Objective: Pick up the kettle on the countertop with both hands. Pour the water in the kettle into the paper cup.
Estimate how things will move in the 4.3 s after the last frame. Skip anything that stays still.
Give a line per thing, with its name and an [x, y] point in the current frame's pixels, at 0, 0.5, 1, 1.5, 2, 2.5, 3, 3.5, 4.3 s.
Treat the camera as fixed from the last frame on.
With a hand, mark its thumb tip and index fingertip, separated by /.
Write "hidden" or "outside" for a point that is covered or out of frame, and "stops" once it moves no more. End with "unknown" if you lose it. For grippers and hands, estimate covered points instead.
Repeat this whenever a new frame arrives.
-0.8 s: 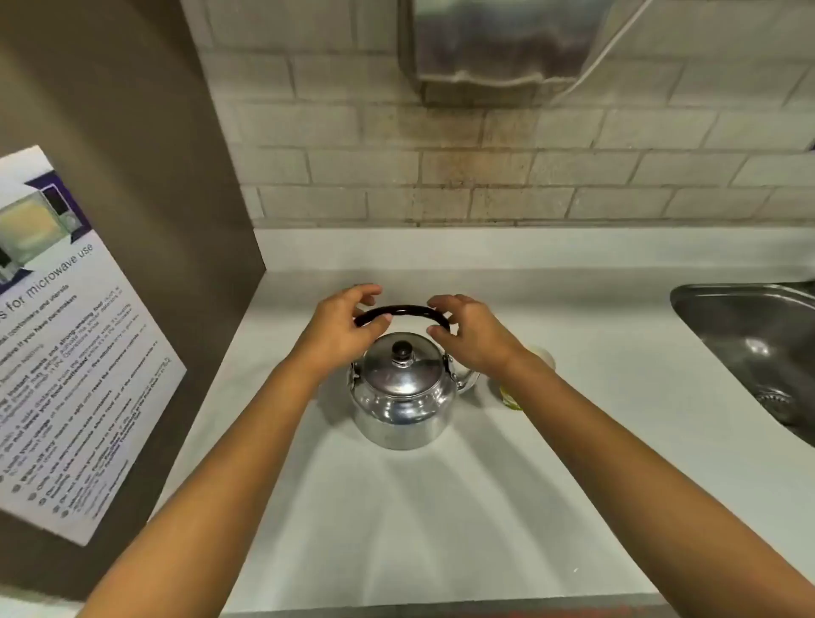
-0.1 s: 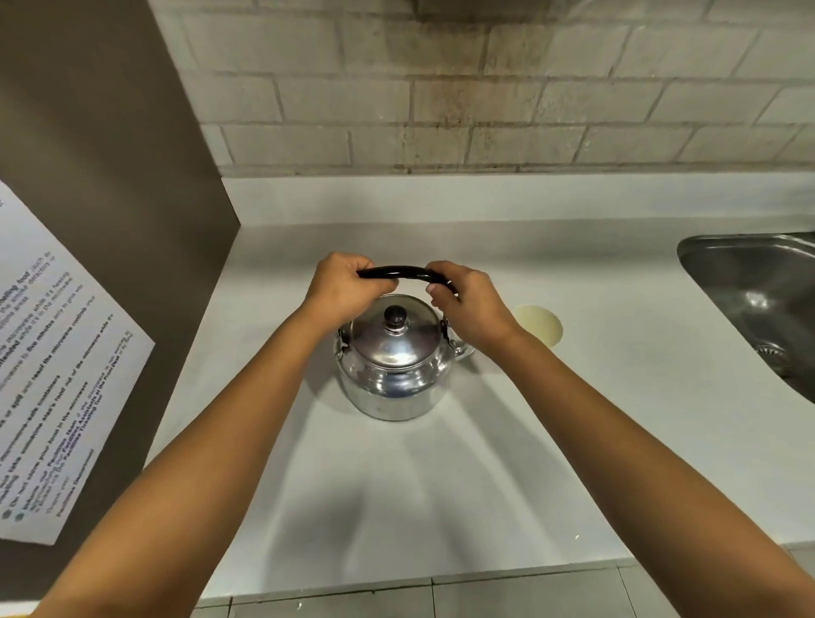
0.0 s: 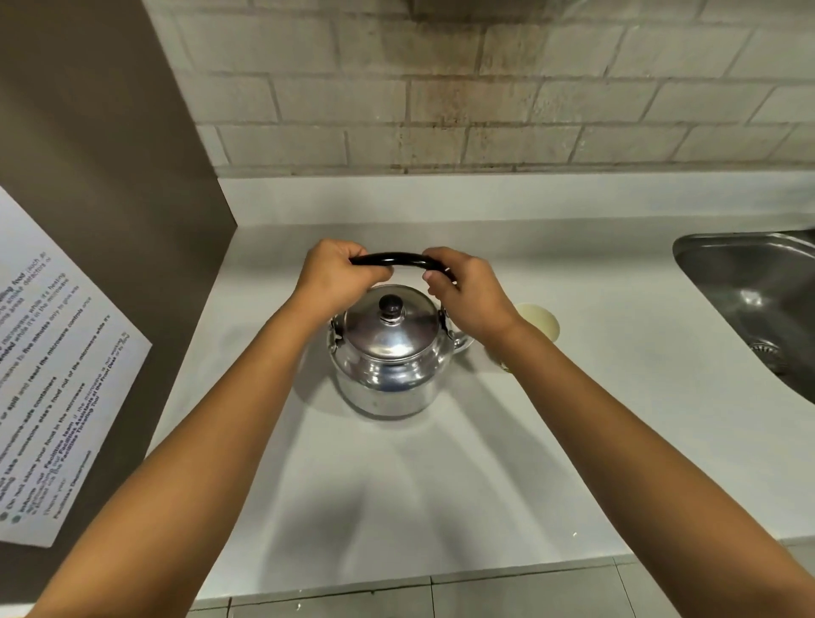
silver kettle with black handle: [391, 347] [382, 342] [372, 331] [403, 319] [433, 311] [447, 302] [449, 294] [446, 289] [439, 285]
left hand: [388, 272]/[369, 279] [389, 256]/[373, 266] [379, 247]/[363, 257] [420, 233]/[411, 238] [471, 236]/[468, 241] [495, 228]/[495, 234] [497, 225]/[492, 230] [496, 221]/[491, 224] [491, 217]/[486, 218]
right hand: [426, 271]/[416, 257] [421, 317]/[447, 259] [404, 356]/[427, 321] [427, 346]/[442, 309] [447, 346]/[459, 315] [453, 340]/[458, 313] [452, 334]/[454, 311] [446, 328]/[449, 305] [438, 324]/[441, 303]

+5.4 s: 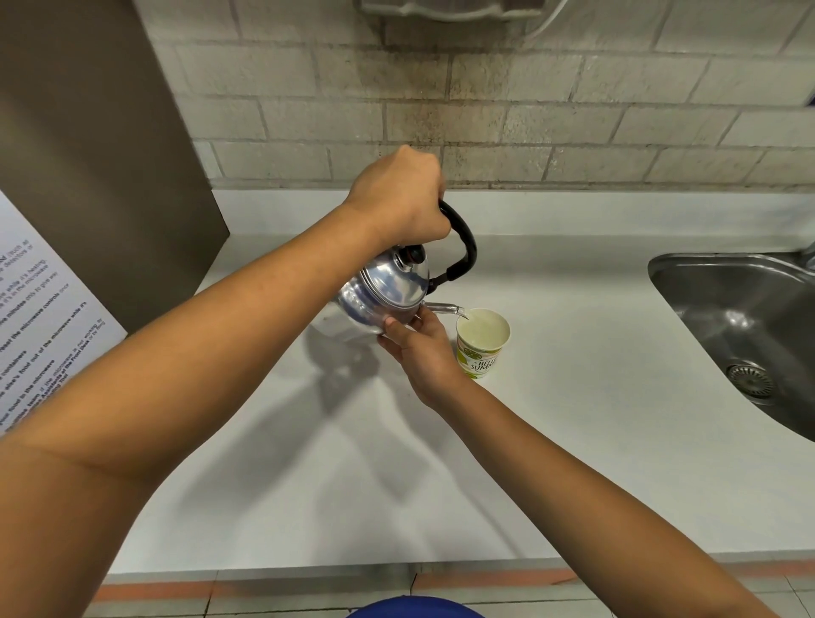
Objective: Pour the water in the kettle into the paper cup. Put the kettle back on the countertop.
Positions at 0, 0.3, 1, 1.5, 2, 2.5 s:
silver kettle with black handle: [382, 283] [383, 282] [360, 313] [354, 339] [352, 348] [353, 348]
left hand: [430, 219]/[428, 222] [432, 215]/[427, 218] [369, 248]/[362, 255] [346, 280]/[336, 281] [343, 291]/[333, 292] [339, 283]/[333, 287]
right hand: [384, 322]/[394, 304] [385, 320]/[394, 302] [382, 344]/[399, 318] [376, 365]/[395, 332] [373, 369]/[396, 343] [374, 370]/[399, 344]

